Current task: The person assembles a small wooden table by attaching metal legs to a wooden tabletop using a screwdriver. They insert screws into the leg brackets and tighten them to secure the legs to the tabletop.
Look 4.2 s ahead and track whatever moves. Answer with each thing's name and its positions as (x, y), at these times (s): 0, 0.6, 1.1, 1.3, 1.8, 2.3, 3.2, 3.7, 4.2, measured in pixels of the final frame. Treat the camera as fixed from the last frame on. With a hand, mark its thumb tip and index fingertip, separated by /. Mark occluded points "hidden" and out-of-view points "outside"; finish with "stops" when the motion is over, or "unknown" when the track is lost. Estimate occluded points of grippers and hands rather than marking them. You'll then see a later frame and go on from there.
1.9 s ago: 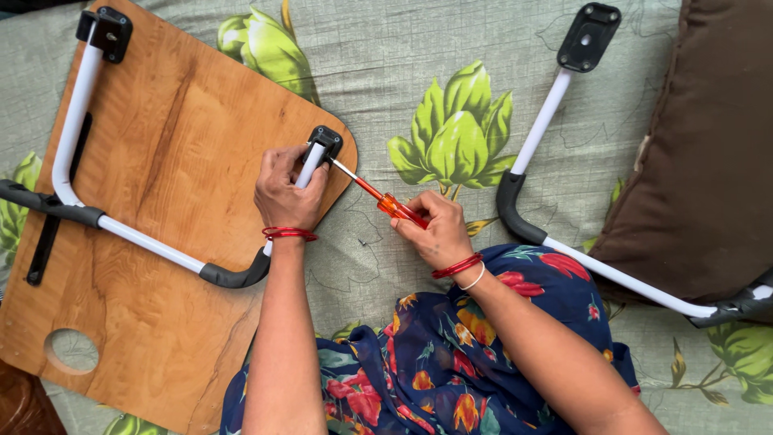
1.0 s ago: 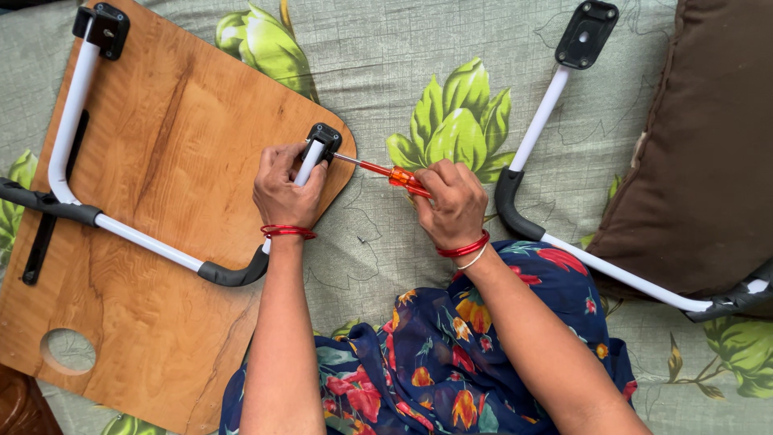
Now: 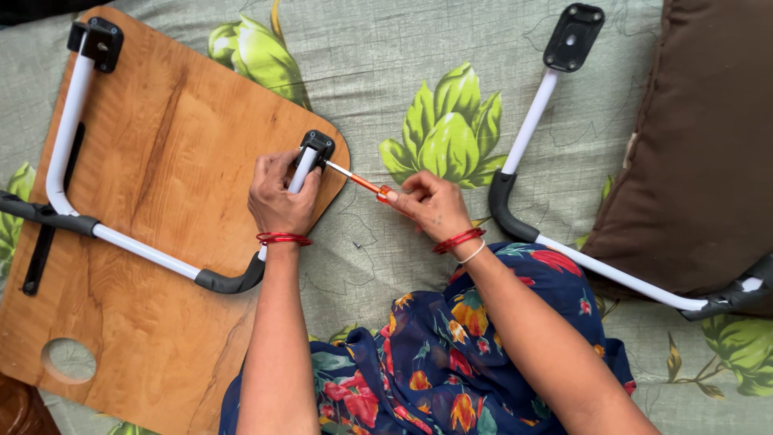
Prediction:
right hand: (390, 197)/(404, 193) (402, 194)/(408, 199) (418, 195)/(426, 186) (426, 180)/(423, 189) (395, 205)/(395, 211) (393, 213)/(412, 209) (406, 200)/(409, 202) (396, 217)/(404, 204) (389, 195)/(404, 202)

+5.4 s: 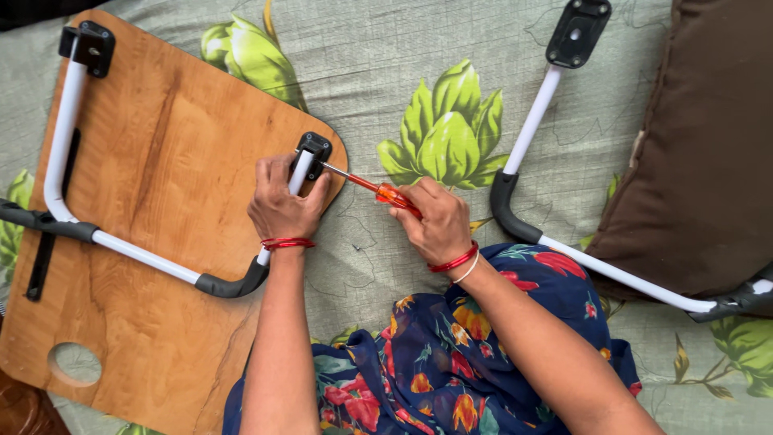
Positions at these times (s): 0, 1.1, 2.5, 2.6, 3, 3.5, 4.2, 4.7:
left hand: (327, 176)/(298, 158) (319, 171)/(299, 146) (318, 169)/(302, 143) (317, 170)/(302, 142) (316, 167)/(300, 145) (318, 168)/(300, 143) (323, 165)/(304, 152) (322, 167)/(305, 155)
right hand: (395, 211)/(404, 194) (394, 205)/(405, 192) (392, 203)/(399, 206) (389, 210)/(399, 200) (396, 194)/(405, 177) (396, 199)/(399, 207) (393, 201)/(414, 196) (398, 205)/(415, 188)

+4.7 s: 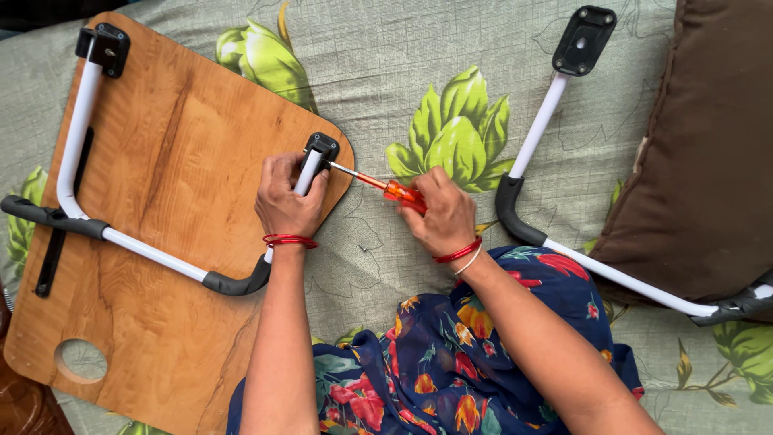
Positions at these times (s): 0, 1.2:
red-handled screwdriver: (385, 187) (379, 207)
right hand: (398, 209)/(416, 193) (399, 201)/(394, 225)

